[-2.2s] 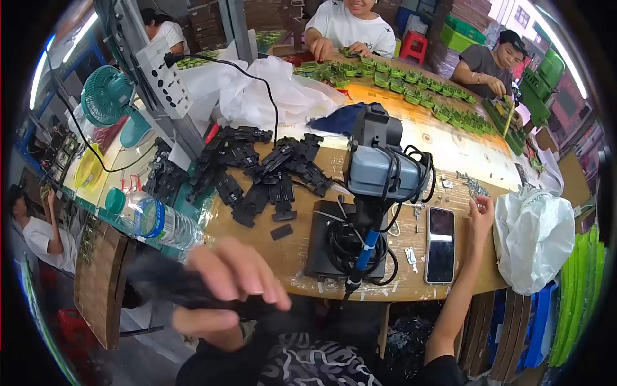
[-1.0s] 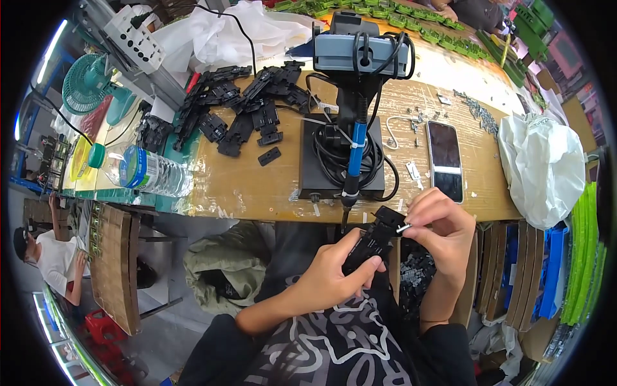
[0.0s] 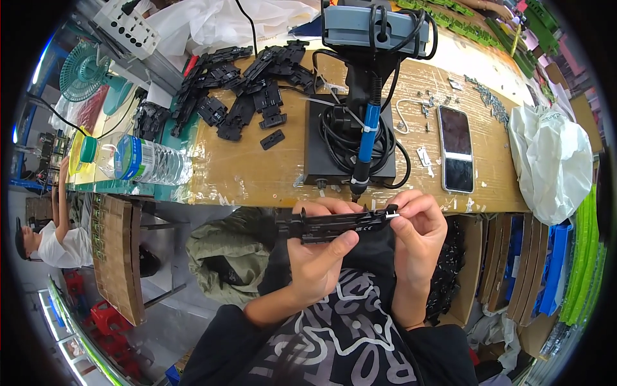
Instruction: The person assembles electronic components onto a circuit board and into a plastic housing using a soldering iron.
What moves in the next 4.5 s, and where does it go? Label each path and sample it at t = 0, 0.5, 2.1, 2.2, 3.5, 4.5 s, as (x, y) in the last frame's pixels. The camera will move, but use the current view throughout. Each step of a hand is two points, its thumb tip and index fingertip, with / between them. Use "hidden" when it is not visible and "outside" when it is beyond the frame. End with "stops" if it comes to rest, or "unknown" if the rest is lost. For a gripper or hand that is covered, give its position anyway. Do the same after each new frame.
black plastic toy car chassis: (337, 224) (343, 236) (338, 278) (339, 275) (347, 259) (346, 256)
left hand: (355, 236)/(331, 217) (362, 250)/(339, 236) (349, 262)/(356, 254) (349, 258)/(353, 251) (350, 236)/(355, 226) (350, 235)/(350, 227)
right hand: (389, 221)/(401, 216) (392, 222)/(403, 216) (360, 252)/(359, 245) (360, 246)/(359, 239) (359, 260)/(359, 247) (359, 258)/(358, 244)

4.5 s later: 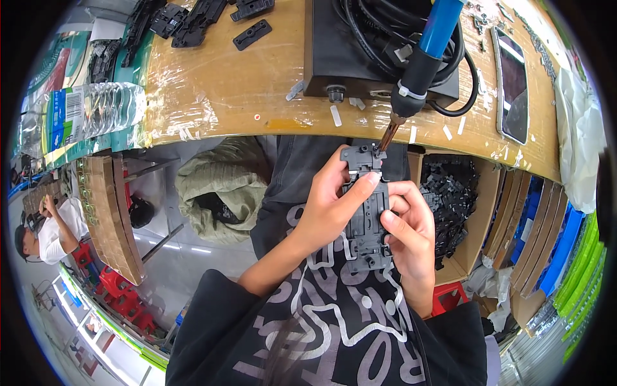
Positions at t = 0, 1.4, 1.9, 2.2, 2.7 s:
black plastic toy car chassis: (366, 207) (367, 206) (365, 210) (369, 212) (387, 203)
left hand: (374, 177)/(373, 165) (374, 181)/(374, 163) (372, 187)/(372, 167) (375, 187)/(376, 169) (313, 162)/(308, 152)

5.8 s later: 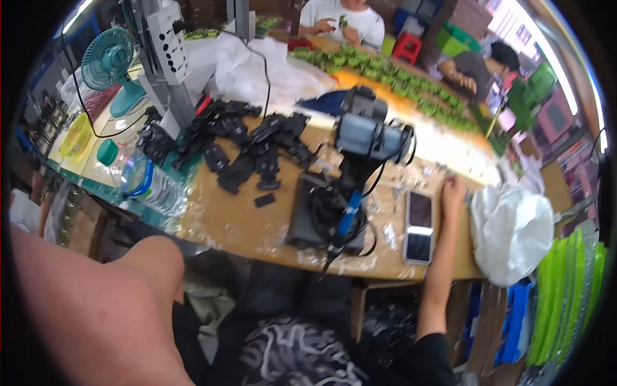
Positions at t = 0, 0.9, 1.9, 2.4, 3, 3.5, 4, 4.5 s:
black plastic toy car chassis: hidden hidden (238, 117) (205, 185) (271, 294) (326, 308) (325, 313) (320, 313)
small silver metal pin: hidden hidden hidden hidden (396, 281) (359, 308) (346, 301) (336, 302)
right hand: (445, 178)/(446, 176) (440, 186)/(444, 184) (437, 177)/(439, 177) (454, 214)/(456, 211) (393, 284)/(404, 275) (355, 311)/(368, 304) (350, 303)/(354, 297) (340, 304)/(344, 298)

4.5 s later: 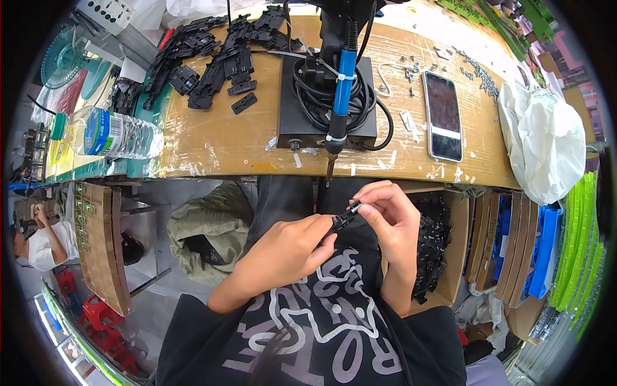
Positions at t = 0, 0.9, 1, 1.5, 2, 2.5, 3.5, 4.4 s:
black plastic toy car chassis: (335, 224) (300, 246) (300, 246) (314, 228) (312, 236) (315, 227) (314, 221) (317, 222)
left hand: (332, 242)/(332, 227) (323, 213)/(333, 214) (323, 213)/(332, 214) (318, 193)/(320, 189) (314, 205)/(317, 202) (312, 195)/(313, 196) (311, 189)/(312, 188) (315, 187)/(316, 186)
right hand: (361, 210)/(364, 201) (335, 221)/(336, 213) (335, 220)/(336, 213) (329, 225)/(327, 213) (325, 236)/(324, 225) (322, 232)/(321, 220) (321, 222)/(322, 214) (320, 219)/(318, 214)

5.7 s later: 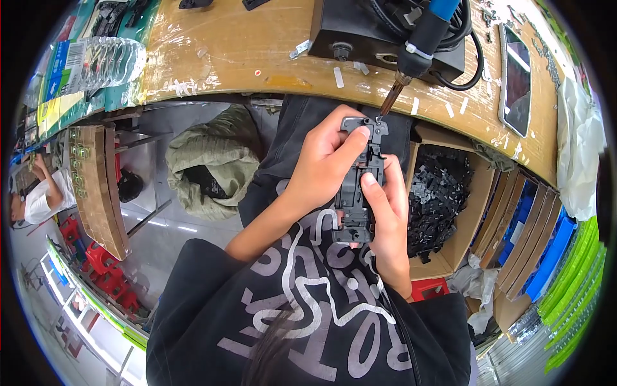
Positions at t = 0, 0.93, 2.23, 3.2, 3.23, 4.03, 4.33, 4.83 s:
black plastic toy car chassis: (359, 179) (358, 179) (359, 176) (360, 182) (361, 182) (427, 169) hidden hidden
left hand: (366, 133)/(366, 130) (364, 133)/(364, 130) (356, 123)/(366, 121) (365, 134)/(366, 138) (365, 136)/(365, 139) (309, 125)/(317, 129) outside outside
right hand: (369, 175)/(365, 159) (367, 174)/(364, 165) (370, 166)/(364, 162) (373, 176)/(369, 167) (373, 176)/(369, 167) (434, 177)/(428, 173) (447, 195)/(443, 189) (568, 116)/(578, 113)

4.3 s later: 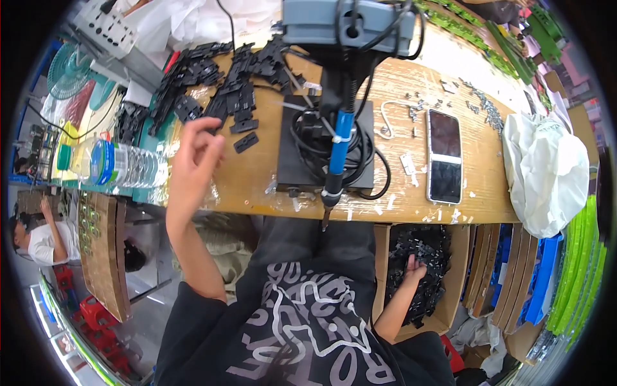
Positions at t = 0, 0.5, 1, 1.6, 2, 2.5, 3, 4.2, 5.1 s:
black plastic toy car chassis: hidden (254, 65) (229, 66) (194, 73) (239, 191) (286, 229) (324, 257) (320, 290) (319, 267)
small silver metal pin: hidden hidden hidden hidden (411, 221) (360, 255) (366, 247) (348, 270) hidden
left hand: (231, 136)/(229, 123) (256, 81)/(239, 57) (233, 73)/(229, 66) (192, 81)/(187, 76) (251, 214)/(248, 181) (302, 248)/(294, 217) (312, 269)/(314, 249) (336, 266)/(343, 280) (321, 239)/(320, 233)
right hand: (425, 263)/(422, 259) (506, 161)/(518, 151) (469, 109)/(468, 107) (486, 122)/(482, 116) (415, 222)/(419, 211) (359, 256)/(378, 248) (365, 251)/(389, 241) (350, 267)/(351, 261) (333, 275)/(333, 263)

